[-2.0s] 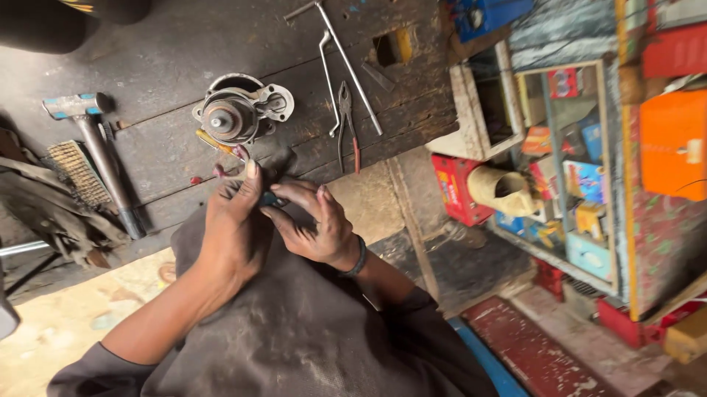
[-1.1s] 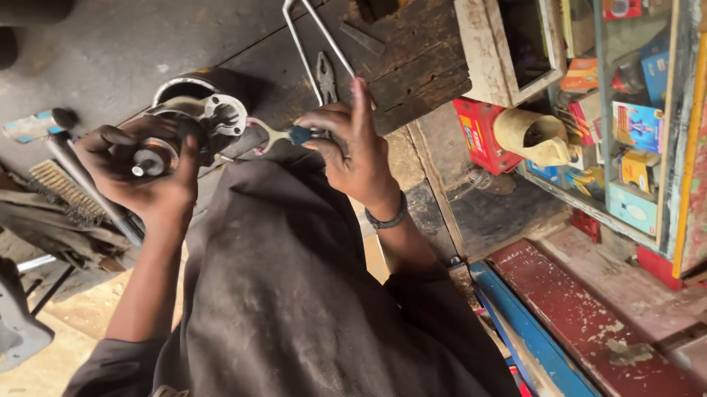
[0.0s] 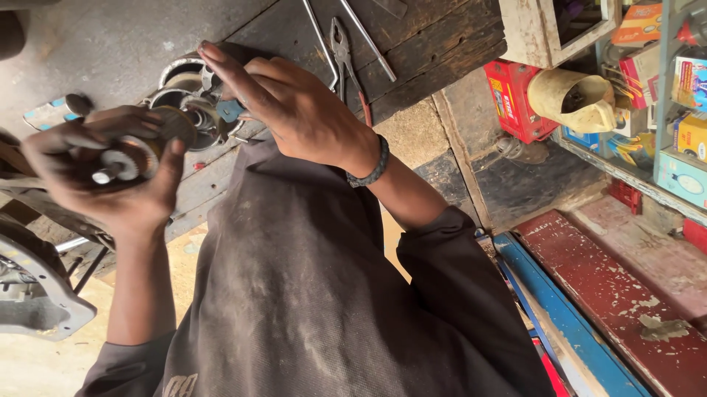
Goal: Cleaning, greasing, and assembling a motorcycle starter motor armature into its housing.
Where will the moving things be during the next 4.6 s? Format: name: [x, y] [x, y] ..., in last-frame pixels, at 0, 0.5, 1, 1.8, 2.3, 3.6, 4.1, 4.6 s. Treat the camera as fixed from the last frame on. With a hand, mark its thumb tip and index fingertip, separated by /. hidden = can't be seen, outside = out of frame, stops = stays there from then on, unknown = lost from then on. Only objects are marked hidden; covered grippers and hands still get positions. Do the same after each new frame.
starter motor armature with yellow bands: [144, 144] [176, 129] [185, 121] [189, 129] [204, 190] [258, 253] [257, 278] [259, 300]
cast aluminium starter drive housing: [199, 110] [199, 110] [199, 110] [220, 104] [227, 165] [251, 218] [257, 241] [253, 264]
Y-shaped shift fork with blue block: [221, 110] [287, 78] [298, 65] [194, 38] [194, 118] [209, 226] [189, 283] [207, 326]
left hand: [171, 140]/[98, 137] [208, 124]/[137, 89] [211, 143]/[151, 113] [239, 130]/[161, 94] [249, 204]/[171, 156] [232, 208]/[249, 184] [232, 212]/[249, 200] [227, 247]/[241, 214]
right hand: [249, 102]/[226, 58] [306, 84]/[348, 3] [319, 71]/outside [229, 45]/outside [226, 108]/outside [224, 211]/[239, 98] [205, 255]/[215, 130] [227, 296]/[258, 163]

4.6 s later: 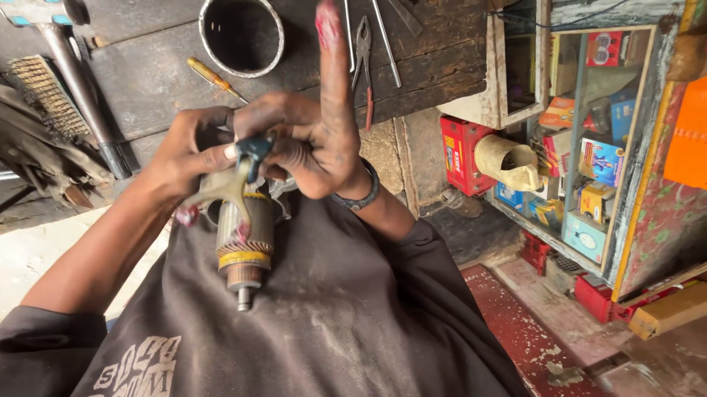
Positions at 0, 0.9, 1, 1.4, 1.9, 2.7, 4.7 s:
starter motor armature with yellow bands: [245, 229] [244, 230] [247, 232] [249, 207] [280, 173] hidden [287, 184]
cast aluminium starter drive housing: [252, 185] [219, 172] [223, 172] [223, 147] [216, 110] [218, 336] hidden
Y-shaped shift fork with blue block: [236, 182] [238, 151] [232, 146] [207, 67] [351, 97] [332, 104] [311, 107]
left hand: [233, 157]/[243, 141] [213, 160]/[237, 133] [214, 160]/[240, 145] [200, 129]/[235, 132] [201, 110]/[176, 65] [252, 311]/[144, 211] unknown
right hand: [264, 157]/[339, 24] [264, 137]/[313, 22] [259, 129]/[306, 24] [246, 78]/[292, 17] [343, 121]/[344, 72] [286, 124]/[313, 55] [310, 135]/outside

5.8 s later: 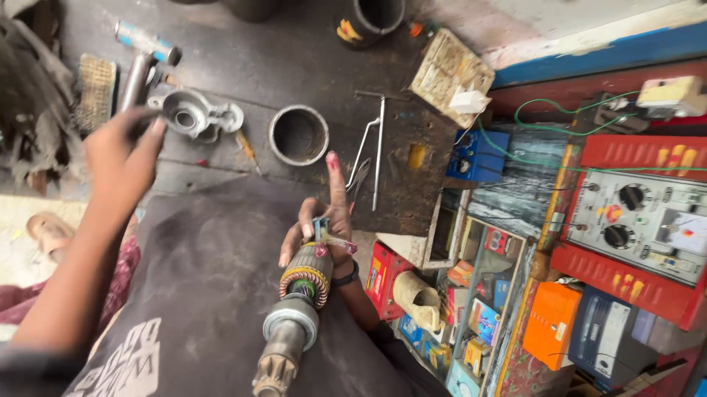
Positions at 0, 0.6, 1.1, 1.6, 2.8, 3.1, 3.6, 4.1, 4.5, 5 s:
starter motor armature with yellow bands: [302, 289] [287, 203] [294, 160] [256, 283] [255, 43] [272, 45] [269, 99] [312, 102] [223, 107] [278, 156]
Y-shaped shift fork with blue block: [325, 239] [344, 180] [354, 163] [379, 239] [391, 235] [365, 313] [416, 323] [431, 301] [318, 262] [341, 200]
left hand: [160, 120]/[153, 111] [303, 220]/[340, 193] [313, 183]/[327, 176] [283, 325]/[293, 262] outside outside [177, 30]/[312, 24] [248, 50]/[344, 50] [132, 79]/[229, 4] [220, 191]/[290, 72]
right hand: [335, 237]/[336, 156] [357, 210]/[372, 147] [357, 183]/[372, 151] [396, 246]/[446, 217] [434, 258]/[510, 169] [411, 306]/[424, 161] [420, 302]/[307, 178] [441, 288]/[326, 174] [374, 267]/[397, 152] [391, 212]/[433, 124]

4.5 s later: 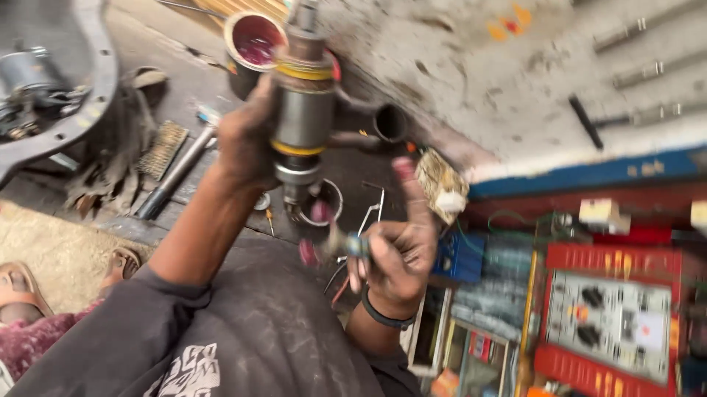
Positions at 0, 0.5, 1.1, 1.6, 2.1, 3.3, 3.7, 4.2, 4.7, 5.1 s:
starter motor armature with yellow bands: [303, 114] [336, 138] [354, 145] [377, 152] [376, 162] [353, 160] [349, 154] [371, 169] [331, 162] [249, 157]
Y-shaped shift fork with blue block: [340, 240] [362, 199] [359, 185] [379, 190] [385, 195] [379, 208] [365, 201] [377, 204] [337, 199] [268, 179]
left hand: [267, 80]/[320, 62] [307, 139]/[350, 97] [339, 154]/[370, 102] [380, 166]/[391, 127] [375, 171]/[389, 140] [344, 134]/[373, 131] [346, 141]/[366, 122] [373, 180]/[375, 162] [328, 177]/[344, 144] [242, 178]/[266, 145]
right hand: [386, 240]/[406, 165] [400, 207]/[430, 156] [381, 180]/[430, 138] [402, 198]/[424, 152] [383, 207]/[448, 177] [402, 214]/[451, 238] [375, 227]/[460, 190] [376, 213]/[454, 191] [336, 206]/[404, 174] [266, 186]/[319, 158]

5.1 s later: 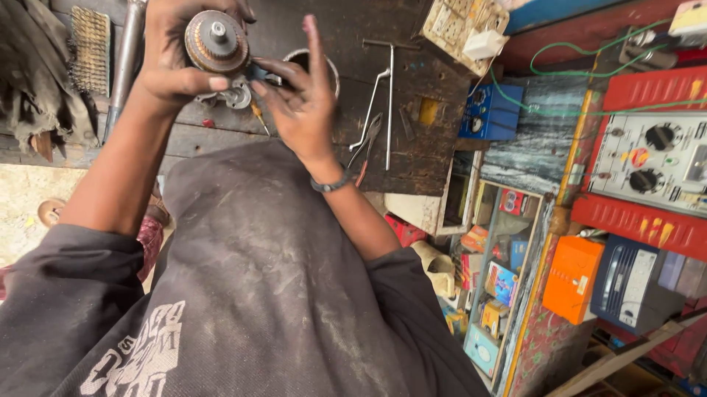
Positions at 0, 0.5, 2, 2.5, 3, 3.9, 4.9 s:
starter motor armature with yellow bands: [218, 46] [216, 52] [163, 33] [142, 34] [130, 24] [128, 19] [153, 23]
cast aluminium starter drive housing: [226, 96] [226, 96] [226, 96] [226, 96] [189, 43] [184, 50] [191, 61]
Y-shaped shift fork with blue block: [256, 73] hidden [200, 39] [180, 23] [180, 29] [175, 19] [187, 36]
left hand: [219, 84]/[237, 19] [215, 78]/[228, 47] [164, 63]/[178, 24] [149, 66]/[157, 23] [131, 53]/[147, 16] [122, 44]/[147, 13] [151, 47]/[171, 16]
right hand: [257, 83]/[318, 22] [224, 75]/[268, 39] [210, 45]/outside [187, 27]/outside [189, 30]/outside [190, 23]/outside [203, 48]/outside

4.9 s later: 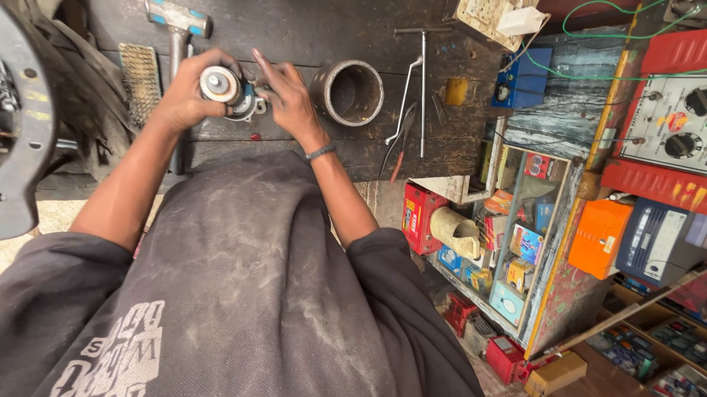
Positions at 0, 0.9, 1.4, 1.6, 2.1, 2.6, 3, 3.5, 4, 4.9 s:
starter motor armature with yellow bands: [222, 86] [214, 93] [202, 88] [199, 86] [204, 85] [217, 90] [222, 87] [223, 79] [269, 96] [316, 49]
cast aluminium starter drive housing: [245, 101] [248, 97] [242, 90] [242, 92] [246, 94] [254, 95] [262, 92] [273, 86] [369, 109] [382, 87]
Y-shaped shift fork with blue block: [250, 88] [249, 86] [239, 83] [240, 85] [244, 90] [253, 93] [253, 89] [264, 90] [338, 113] [368, 79]
left hand: [224, 111]/[235, 75] [223, 122]/[226, 83] [214, 117]/[213, 71] [218, 116]/[214, 71] [223, 119]/[223, 78] [231, 121]/[238, 64] [240, 119]/[242, 77] [249, 117]/[248, 54] [309, 133]/[316, 61] [310, 72]/[316, 56]
right hand: [260, 93]/[255, 48] [248, 90]/[276, 40] [244, 87]/[264, 44] [245, 88]/[262, 44] [248, 91]/[264, 50] [254, 92]/[268, 62] [256, 88]/[269, 60] [276, 75]/[285, 52] [359, 122]/[372, 82] [376, 89]/[387, 75]

